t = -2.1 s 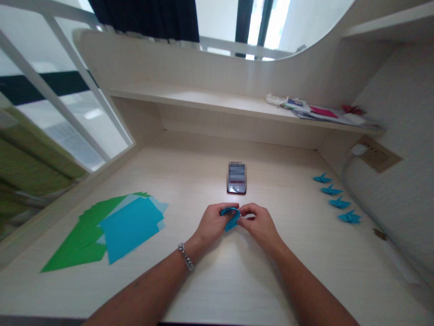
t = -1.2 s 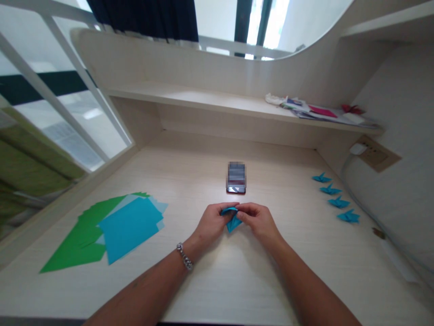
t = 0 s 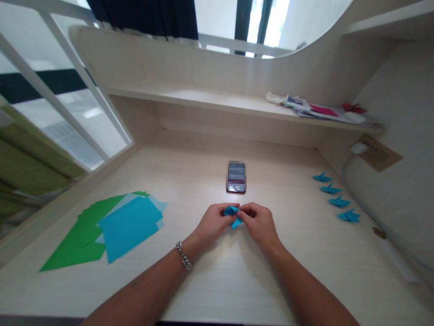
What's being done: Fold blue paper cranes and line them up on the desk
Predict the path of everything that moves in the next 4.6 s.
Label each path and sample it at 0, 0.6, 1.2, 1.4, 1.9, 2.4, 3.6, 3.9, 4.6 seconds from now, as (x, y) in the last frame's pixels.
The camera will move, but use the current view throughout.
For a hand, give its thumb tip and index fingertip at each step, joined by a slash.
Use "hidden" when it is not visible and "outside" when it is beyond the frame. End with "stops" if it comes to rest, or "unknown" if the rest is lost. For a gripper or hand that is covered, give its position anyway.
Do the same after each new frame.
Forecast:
left hand: (239, 217)/(242, 208) (240, 219)/(245, 219) (240, 222)/(244, 226) (239, 225)/(243, 230) (239, 227)/(242, 231) unknown

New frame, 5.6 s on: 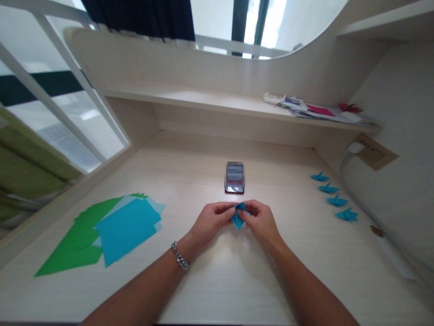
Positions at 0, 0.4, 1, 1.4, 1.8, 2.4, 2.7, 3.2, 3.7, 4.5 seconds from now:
partly folded blue origami paper: (238, 216) (237, 217) (237, 219) (236, 217) (236, 221) (237, 225) (237, 226) (238, 228) (238, 228) (239, 220)
left hand: (237, 212)/(241, 205) (236, 209)/(241, 205) (238, 213)/(241, 208) (238, 212)/(239, 209) (240, 219)/(239, 215) (241, 222)/(243, 222) (241, 221)/(240, 224) (242, 223)/(239, 228) (242, 223)/(239, 229) (240, 214)/(242, 213)

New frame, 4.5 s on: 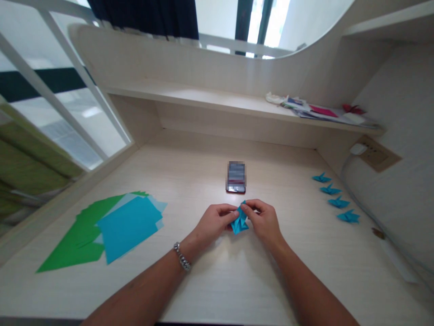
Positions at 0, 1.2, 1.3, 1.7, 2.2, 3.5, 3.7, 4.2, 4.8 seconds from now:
partly folded blue origami paper: (241, 220) (236, 211) (237, 211) (237, 217) (238, 216) (240, 211) (244, 208) (241, 213) (240, 214)
left hand: (241, 213)/(244, 212) (243, 218)/(240, 202) (243, 223)/(240, 202) (238, 212)/(239, 207) (236, 212)/(236, 209) (241, 227)/(241, 210) (241, 231)/(242, 211) (242, 219)/(239, 217) (238, 215)/(236, 221)
right hand: (243, 207)/(242, 206) (240, 209)/(240, 203) (239, 210)/(240, 203) (238, 212)/(239, 209) (242, 214)/(241, 208) (243, 208)/(250, 209) (246, 205)/(253, 207) (240, 211)/(243, 203) (243, 205)/(241, 213)

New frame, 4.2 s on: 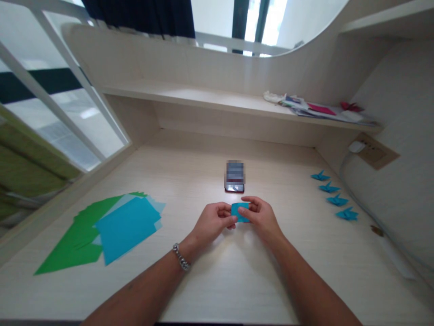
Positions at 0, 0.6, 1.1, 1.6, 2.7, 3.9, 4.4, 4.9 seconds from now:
partly folded blue origami paper: (240, 212) (239, 214) (236, 214) (238, 208) (235, 205) (232, 205) (235, 217) (232, 209)
left hand: (241, 219)/(238, 217) (237, 215)/(234, 220) (237, 211)/(234, 217) (235, 210)/(235, 215) (236, 206)/(234, 203) (232, 206)/(232, 195) (236, 214)/(239, 204) (233, 208)/(231, 204)
right hand: (239, 210)/(242, 203) (241, 204)/(240, 212) (238, 208)/(241, 216) (245, 204)/(243, 207) (239, 211)/(237, 204) (240, 213)/(237, 206) (240, 209)/(238, 206) (239, 211)/(235, 202)

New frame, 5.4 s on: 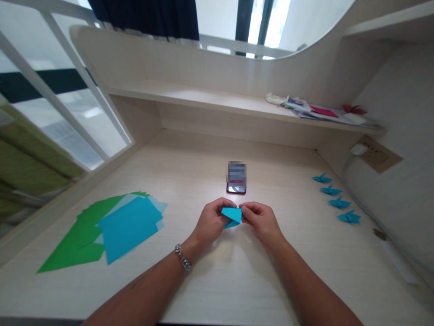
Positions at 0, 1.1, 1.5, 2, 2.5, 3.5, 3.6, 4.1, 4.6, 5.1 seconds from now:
left hand: (238, 214)/(237, 210) (232, 214)/(232, 204) (235, 214)/(238, 203) (237, 210)/(238, 205) (237, 215)/(241, 206) (242, 218)/(242, 206) (242, 219)/(243, 207) (242, 221)/(243, 207) (240, 216)/(244, 208) (241, 213)/(242, 220)

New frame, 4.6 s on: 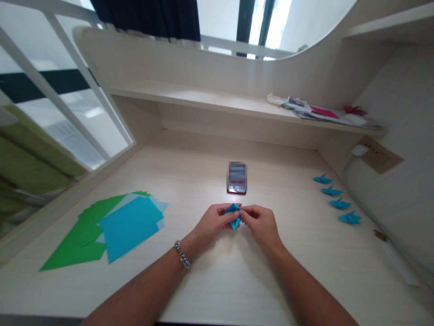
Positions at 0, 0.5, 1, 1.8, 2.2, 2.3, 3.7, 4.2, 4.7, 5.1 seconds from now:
left hand: (240, 216)/(244, 209) (242, 213)/(242, 220) (243, 223)/(240, 231) (238, 213)/(241, 208) (239, 216)/(241, 203) (239, 216)/(241, 202) (241, 214)/(244, 207) (239, 209)/(243, 207) (239, 210)/(242, 209) (240, 212)/(239, 213)

